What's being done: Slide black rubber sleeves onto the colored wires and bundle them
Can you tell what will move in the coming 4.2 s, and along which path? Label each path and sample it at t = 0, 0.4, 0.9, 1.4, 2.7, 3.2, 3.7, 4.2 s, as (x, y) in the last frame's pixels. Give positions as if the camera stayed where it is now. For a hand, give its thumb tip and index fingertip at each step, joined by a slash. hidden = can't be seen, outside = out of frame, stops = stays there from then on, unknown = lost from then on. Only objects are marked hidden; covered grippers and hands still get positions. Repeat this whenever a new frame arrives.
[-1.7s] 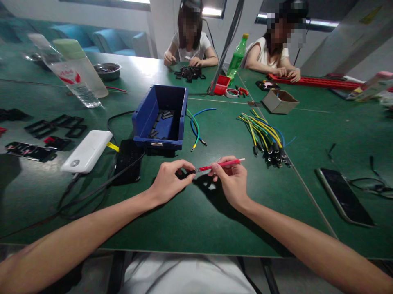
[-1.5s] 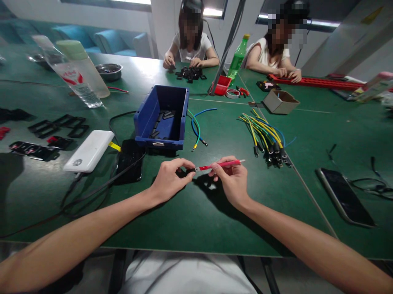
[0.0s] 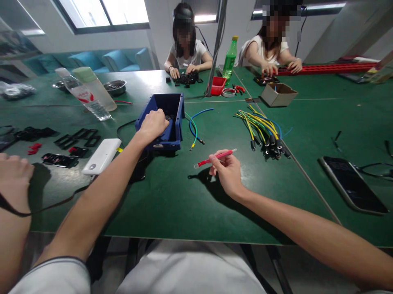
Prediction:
short red wire: (215, 158) (216, 157) (216, 156) (212, 159) (205, 160) (205, 159) (203, 160) (202, 161)
black rubber sleeve: hidden (181, 153) (188, 164) (186, 163) (186, 163) (188, 163) stops
left hand: (165, 121)/(162, 119) (178, 155)/(178, 153) (186, 168)/(191, 164) (185, 166)/(189, 162) (186, 168)/(189, 161) (186, 167)/(189, 160) (187, 169)/(191, 161) (188, 169)/(192, 162)
right hand: (210, 156)/(214, 157) (210, 155)/(214, 156) (210, 154)/(220, 155) (206, 158)/(217, 157) (207, 158)/(213, 158) (205, 159)/(211, 158) (203, 161)/(210, 159) (201, 161)/(208, 162)

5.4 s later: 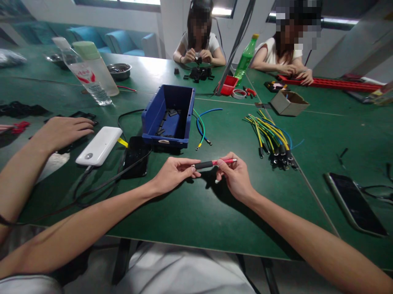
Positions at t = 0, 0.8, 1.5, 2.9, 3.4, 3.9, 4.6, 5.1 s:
short red wire: (215, 163) (217, 160) (234, 149) hidden (279, 136) (272, 138) (261, 140) (261, 140)
yellow-green wire: (203, 126) (203, 126) (203, 126) (203, 126) (203, 126) (203, 126) (204, 122) (217, 129)
black rubber sleeve: (203, 165) (205, 162) (225, 159) hidden hidden hidden (260, 151) (260, 151)
left hand: (199, 169)/(201, 162) (200, 168)/(203, 160) (204, 177)/(207, 173) (176, 122)/(176, 120) (175, 118)/(175, 114) (176, 117)/(178, 114) (177, 123)/(178, 121) (174, 117)/(173, 117)
right hand: (218, 161)/(222, 163) (221, 157)/(222, 157) (236, 142)/(231, 137) unknown

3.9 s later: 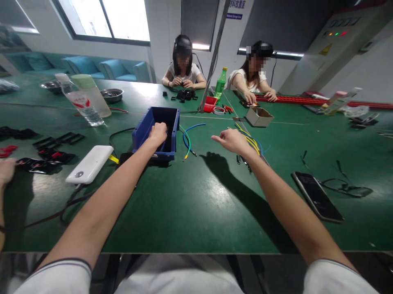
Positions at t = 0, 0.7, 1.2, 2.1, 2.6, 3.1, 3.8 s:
short red wire: (245, 146) (237, 148) stops
yellow-green wire: (189, 139) (189, 136) (199, 141) (229, 158) (220, 161) (225, 163) (215, 161)
black rubber sleeve: hidden hidden hidden (177, 167) (178, 171) (179, 173) (182, 177)
left hand: (164, 133)/(166, 130) (166, 138)/(166, 136) (162, 133)/(161, 134) (179, 171)/(181, 167) (180, 173)/(183, 170) (181, 176)/(184, 173) (185, 180)/(188, 178)
right hand: (212, 137)/(221, 143) (190, 140)/(192, 147) unknown

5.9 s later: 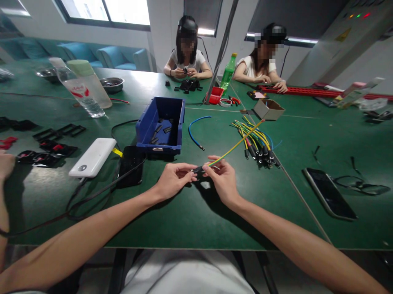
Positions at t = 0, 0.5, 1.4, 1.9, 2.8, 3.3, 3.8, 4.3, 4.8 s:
yellow-green wire: (232, 149) (234, 136) (269, 111) (277, 120) (245, 133) hidden hidden hidden hidden
curved blue wire: (189, 126) (189, 126) (189, 126) (189, 126) (189, 126) (188, 127) (193, 130) (212, 127) (237, 137)
black rubber sleeve: (199, 170) (209, 165) (245, 145) (274, 145) hidden hidden hidden hidden hidden
left hand: (196, 174)/(198, 169) (193, 166)/(197, 161) (171, 128)/(172, 128) (171, 128)/(173, 128) (172, 130)/(173, 128) (173, 128)/(174, 128) (172, 127)/(173, 125) (172, 126)/(174, 124) (177, 119)/(176, 118)
right hand: (205, 167)/(208, 158) (215, 160)/(229, 141) (251, 138)/(264, 120) (274, 137)/(280, 129) (247, 137)/(247, 136) (192, 143)/(199, 142) (198, 145)/(202, 147) (213, 143)/(216, 149) (216, 152)/(217, 155)

